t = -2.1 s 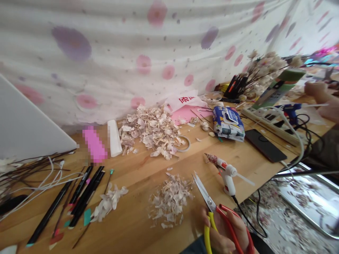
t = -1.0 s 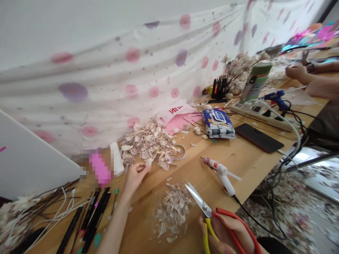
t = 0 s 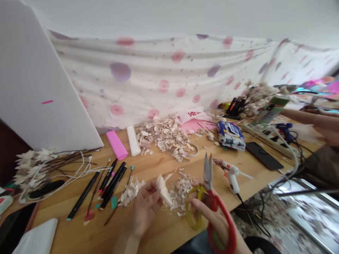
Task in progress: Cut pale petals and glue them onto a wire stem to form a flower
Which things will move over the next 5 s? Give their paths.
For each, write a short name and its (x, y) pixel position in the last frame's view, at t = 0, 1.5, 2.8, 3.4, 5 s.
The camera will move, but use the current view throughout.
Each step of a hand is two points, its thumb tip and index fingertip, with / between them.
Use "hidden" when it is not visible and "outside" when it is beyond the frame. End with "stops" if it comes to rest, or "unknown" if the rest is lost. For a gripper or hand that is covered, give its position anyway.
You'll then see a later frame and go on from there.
red and yellow handled scissors: (208, 187) (199, 207) (200, 212) (198, 210) hidden
pale papery petal: (163, 189) (169, 203) (171, 210) (172, 211) (164, 185)
left hand: (161, 192)/(161, 188) (167, 208)/(162, 210) (163, 218)/(174, 228) (174, 208)/(172, 207) (155, 187)/(159, 184)
right hand: (194, 199)/(192, 189) (175, 208)/(184, 196) (178, 211)/(183, 200) (178, 208)/(184, 196) unknown

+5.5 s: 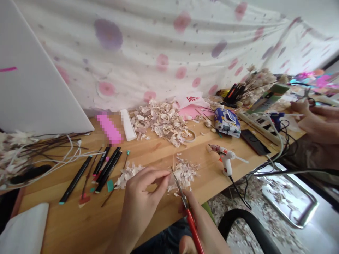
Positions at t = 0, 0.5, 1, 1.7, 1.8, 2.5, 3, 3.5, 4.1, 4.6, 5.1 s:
red and yellow handled scissors: (186, 204) (190, 208) (191, 214) (191, 214) (191, 212) (174, 185) (176, 184) (196, 189) (195, 187) (205, 191) (207, 186)
pale papery petal: (171, 179) (170, 178) (168, 178) (171, 188) (171, 189) (163, 164) (158, 167) (160, 170) (165, 186) (180, 201) (174, 191)
left hand: (165, 175)/(171, 177) (165, 175)/(168, 174) (169, 179)/(166, 176) (172, 185)/(174, 186) (173, 187)/(175, 188) (166, 165)/(162, 164) (162, 162)/(158, 161) (157, 161)/(155, 160) (165, 182)/(165, 181) (180, 204)/(180, 209) (173, 189)/(173, 198)
right hand: outside/(175, 191) outside/(179, 197) outside/(184, 210) outside/(183, 217) outside/(183, 220) (169, 210)/(168, 194) (172, 200)/(172, 194) (198, 203)/(184, 198) (178, 193)/(183, 184) (184, 192)/(190, 183) (189, 185)/(192, 180)

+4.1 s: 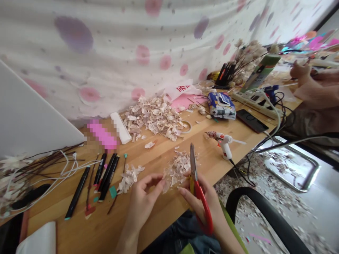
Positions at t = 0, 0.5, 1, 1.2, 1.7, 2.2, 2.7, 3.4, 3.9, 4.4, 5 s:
red and yellow handled scissors: (195, 179) (205, 182) (207, 176) (201, 190) (196, 207) (188, 207) (185, 203) (195, 186) (201, 183) (201, 183) (191, 197)
pale papery petal: (166, 183) (182, 195) (174, 187) (169, 177) (154, 168) (176, 184) (172, 186) (170, 180) (178, 190) (179, 191) (166, 168)
left hand: (165, 180)/(165, 178) (183, 199)/(183, 203) (173, 186)/(175, 194) (163, 175)/(167, 183) (148, 165)/(150, 170) (171, 181)/(170, 188) (173, 182)/(173, 188) (167, 177)/(163, 172) (168, 182)/(167, 179) (180, 188)/(179, 192) (165, 167)/(164, 167)
right hand: (178, 188)/(184, 177) (184, 186)/(189, 176) (188, 179)/(192, 173) (193, 204)/(188, 190) (197, 253)/(187, 199) outside/(177, 192) (179, 250)/(175, 202) (176, 191)/(183, 184) (179, 186)/(187, 177) (179, 186)/(186, 177) (179, 230)/(177, 189)

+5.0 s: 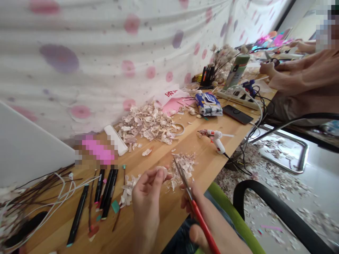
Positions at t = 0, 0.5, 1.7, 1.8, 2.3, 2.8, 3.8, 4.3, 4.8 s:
red and yellow handled scissors: (190, 195) (180, 202) (186, 197) (187, 198) (188, 200) (196, 186) (190, 185) hidden hidden
pale papery petal: (163, 171) (165, 176) (167, 173) (168, 176) (171, 181) (173, 182) (175, 192) (159, 180) (161, 180)
left hand: (162, 170)/(162, 171) (166, 174)/(165, 181) (164, 170)/(166, 178) (166, 173)/(167, 183) (169, 178)/(170, 188) (172, 180)/(173, 184) (172, 191)/(172, 199) (157, 179)/(157, 182) (159, 179)/(159, 181)
right hand: (182, 227)/(177, 189) outside/(169, 189) outside/(176, 192) outside/(179, 193) outside/(180, 197) (178, 198)/(182, 187) (184, 194)/(178, 200) unknown

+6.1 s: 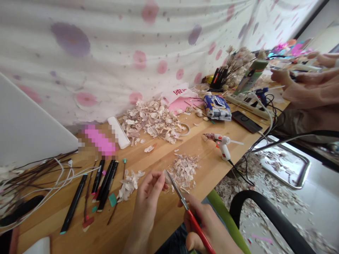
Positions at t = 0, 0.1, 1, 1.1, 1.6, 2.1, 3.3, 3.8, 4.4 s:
red and yellow handled scissors: (185, 204) (184, 203) (183, 206) (184, 206) (186, 207) (186, 204) (190, 209) stops
pale papery petal: (166, 177) (166, 177) (166, 183) (166, 183) (166, 184) (167, 179) (166, 179) (169, 179) (172, 181)
left hand: (165, 174)/(166, 180) (165, 174)/(166, 181) (164, 177)/(166, 188) (164, 177)/(167, 188) (165, 178)/(167, 189) (167, 176)/(170, 182) (163, 175)/(164, 178) (166, 181)/(167, 176) (167, 182)/(169, 176)
right hand: (188, 251)/(172, 206) (191, 253)/(170, 203) (195, 252)/(171, 206) (197, 249)/(174, 212) (206, 247)/(184, 223) outside/(174, 209) outside/(177, 214) outside/(174, 199) outside/(175, 194)

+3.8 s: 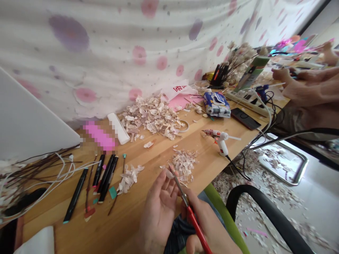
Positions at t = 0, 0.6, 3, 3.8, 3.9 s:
red and yellow handled scissors: (186, 201) (186, 200) (177, 203) (181, 200) (182, 201)
pale papery petal: (168, 173) (170, 175) (159, 178) (165, 180) (166, 180)
left hand: (164, 174)/(166, 170) (166, 176)/(168, 170) (159, 185)/(157, 184) (164, 181)/(163, 183) (164, 181)/(163, 183)
right hand: outside/(173, 192) outside/(173, 187) (164, 245)/(166, 192) outside/(170, 201) outside/(171, 201)

